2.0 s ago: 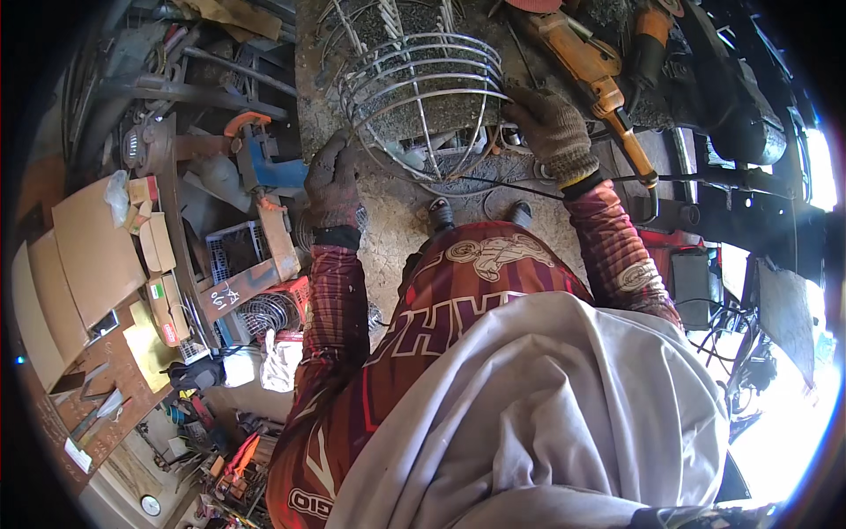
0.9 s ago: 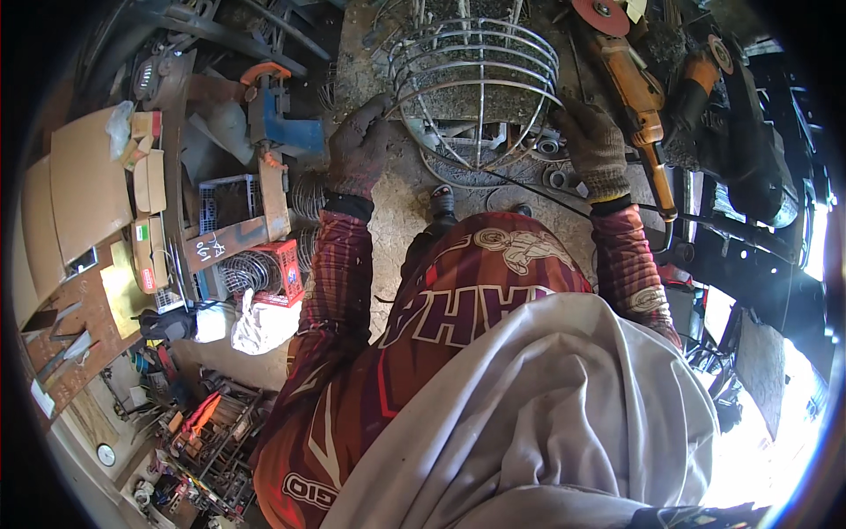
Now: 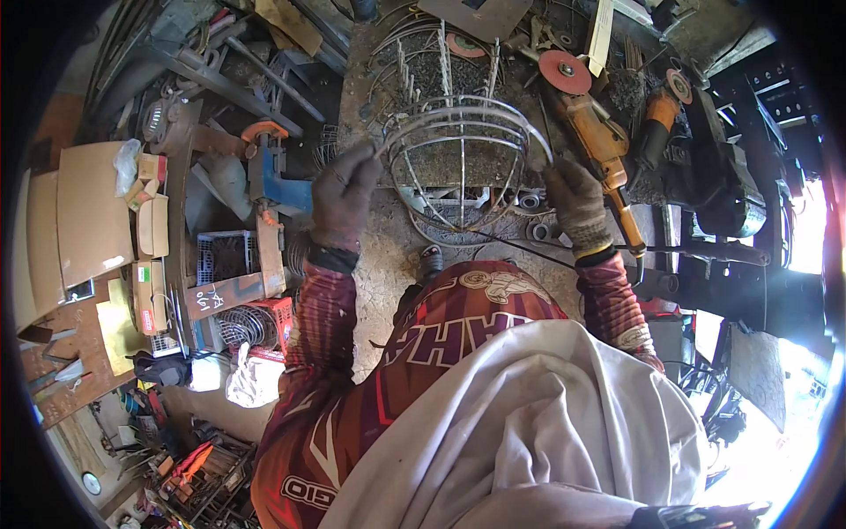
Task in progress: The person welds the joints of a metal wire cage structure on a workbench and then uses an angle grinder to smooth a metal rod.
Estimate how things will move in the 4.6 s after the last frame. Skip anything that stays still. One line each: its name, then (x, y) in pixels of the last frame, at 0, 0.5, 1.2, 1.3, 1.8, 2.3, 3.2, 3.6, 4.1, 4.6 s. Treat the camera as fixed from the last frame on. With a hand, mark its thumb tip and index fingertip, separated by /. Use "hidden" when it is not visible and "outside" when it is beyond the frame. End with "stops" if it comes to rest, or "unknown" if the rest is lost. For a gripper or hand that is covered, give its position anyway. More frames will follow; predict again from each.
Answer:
curved metal rod: (463, 110) (643, 98) (672, 130) (674, 142) (660, 140) (624, 127) (566, 209) (536, 274) (533, 268) (546, 240)
curved metal rod: hidden hidden hidden hidden outside (476, 122) (553, 244) (534, 275) (529, 270) (543, 238)
left hand: (372, 164)/(369, 149) (383, 47)/(381, 42) (380, 46)/(380, 43) (391, 46)/(391, 46) (376, 8)/(387, 6) (515, 178)/(521, 172) (562, 243)/(579, 225) (530, 212)/(577, 217) (515, 207)/(563, 210) (559, 264)/(600, 245)
right hand: (547, 173)/(546, 165) (621, 197)/(623, 180) (629, 218)/(627, 208) (630, 224)/(626, 213) (610, 218)/(604, 203) (590, 206)/(569, 184) (550, 331)/(547, 317) (559, 331)/(536, 306) (559, 320)/(528, 295) (547, 331)/(528, 315)

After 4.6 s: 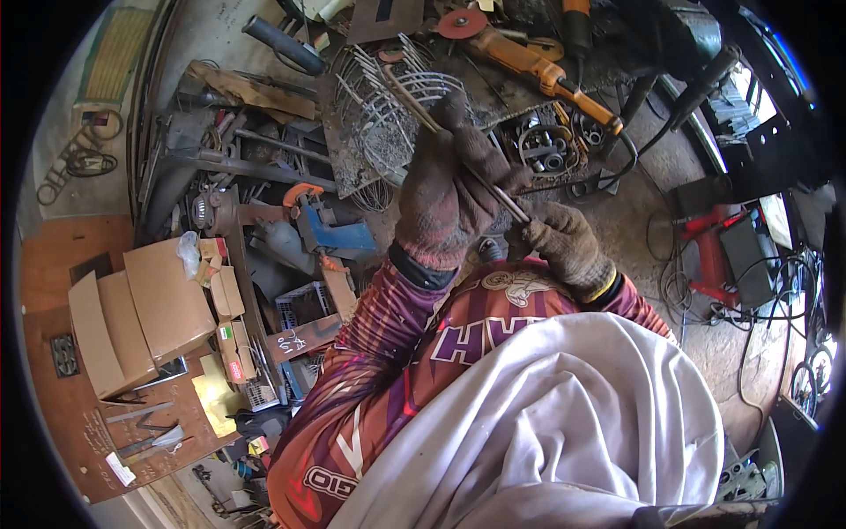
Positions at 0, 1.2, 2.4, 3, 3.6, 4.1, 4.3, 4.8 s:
curved metal rod: (442, 134) (494, 116) (444, 183) (441, 194) (510, 137) (388, 172) (472, 56) outside
curved metal rod: (438, 134) (490, 116) (443, 187) (441, 197) (506, 137) (387, 173) (373, 186) (317, 228)
left hand: (427, 134)/(457, 102) (476, 127)/(512, 129) (342, 87)/(335, 81) (339, 92)/(364, 81) (478, 138)/(514, 133) (333, 106)/(353, 88) (317, 119)/(339, 98) (284, 200)/(301, 182)
right hand: (528, 229)/(509, 224) (538, 211)/(528, 191) (557, 185)/(526, 171) (543, 172)/(524, 175) (530, 175)/(518, 172) (510, 202)/(503, 181) (516, 123)/(515, 117) outside

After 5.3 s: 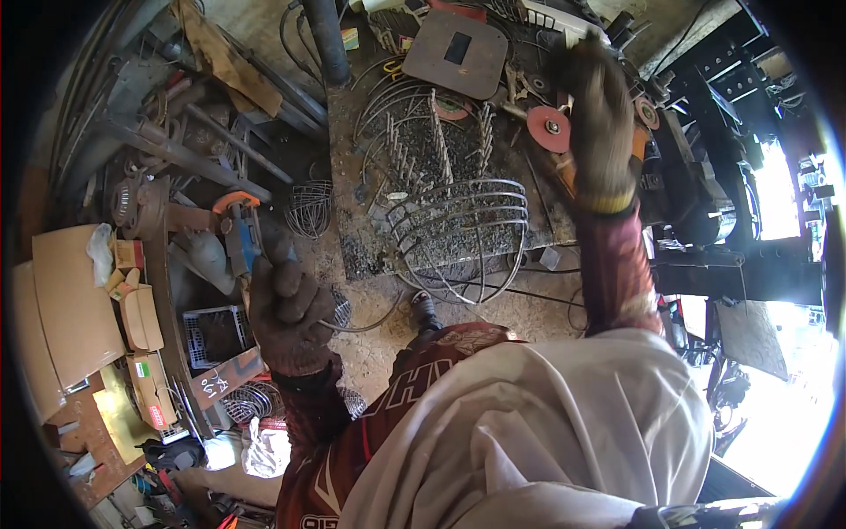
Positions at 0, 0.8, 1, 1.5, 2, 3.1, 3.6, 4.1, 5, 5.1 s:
curved metal rod: (341, 329) (440, 305) (486, 263) (469, 221) (459, 215) (450, 201) (461, 209) stops
left hand: (258, 265)/(283, 230) (328, 227)/(340, 251) (384, 257)/(404, 251) (394, 280)/(385, 261) (390, 259)/(384, 246) (380, 254)/(367, 239) (387, 261)/(386, 239) (390, 259)/(386, 242) (391, 258)/(381, 246) (388, 259)/(377, 247)
right hand: (562, 78)/(559, 52) (521, 304)/(520, 287) (559, 278)/(546, 274) (544, 238)/(533, 236) (528, 231)/(525, 210) (534, 230)/(528, 203) (533, 224)/(532, 209) (532, 225)/(532, 207) (536, 230)/(535, 210) (546, 224)/(544, 203)

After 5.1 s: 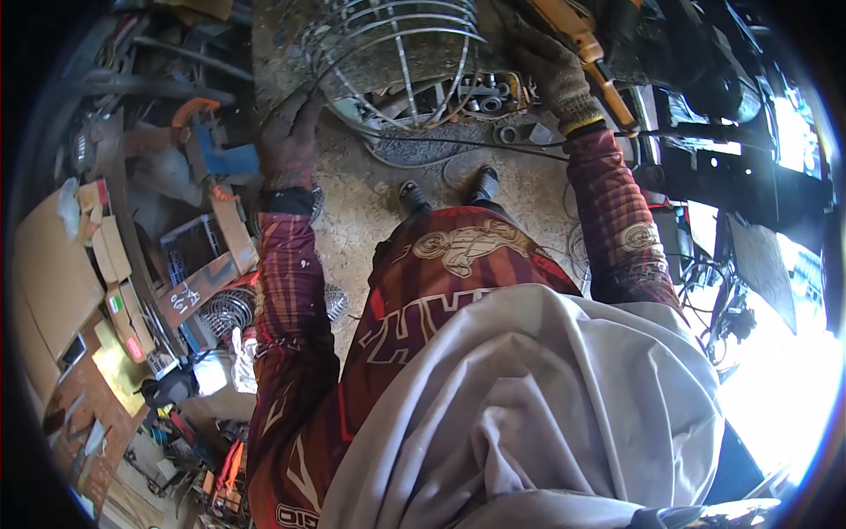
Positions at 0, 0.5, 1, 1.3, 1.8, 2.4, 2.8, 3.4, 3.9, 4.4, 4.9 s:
curved metal rod: (397, 33) (399, 34) (401, 41) (403, 42) (402, 46) (402, 48) stops
right hand: (515, 52)/(512, 33) (501, 66)/(497, 47) (495, 65)/(494, 49) (495, 66)/(495, 52) (495, 66)/(496, 54) (498, 68)/(497, 55) (498, 69)/(497, 56) (499, 69)/(496, 56) (497, 68)/(498, 55) (496, 65)/(494, 56) (595, 89)/(602, 68)

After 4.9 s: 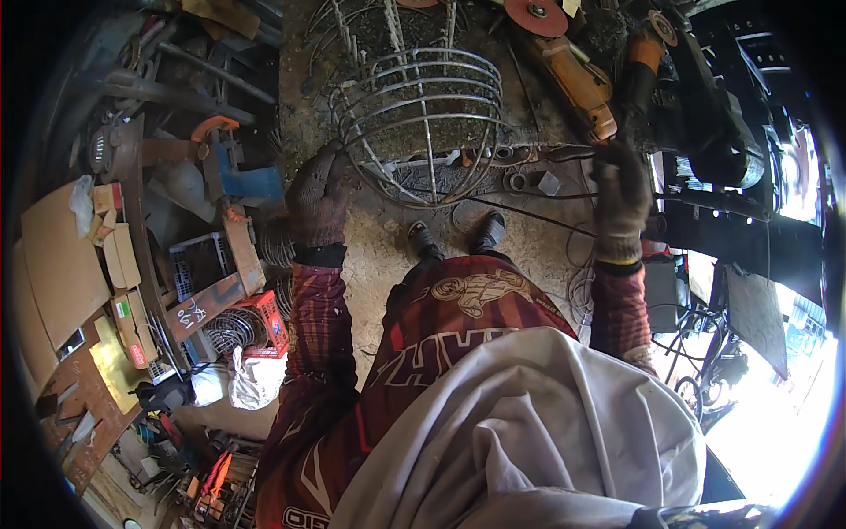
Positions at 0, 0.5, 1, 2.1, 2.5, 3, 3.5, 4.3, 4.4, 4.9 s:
welding electrode holder: (722, 201) (722, 201) (702, 202) (744, 184) (708, 127) (615, 112) (590, 114) stops
right hand: (604, 164)/(613, 141) (710, 209)/(711, 214) (693, 186)/(687, 193) (745, 242)/(742, 207) (682, 191)/(693, 153) (634, 182)/(628, 138) (616, 176)/(614, 124) (610, 179)/(615, 116) stops

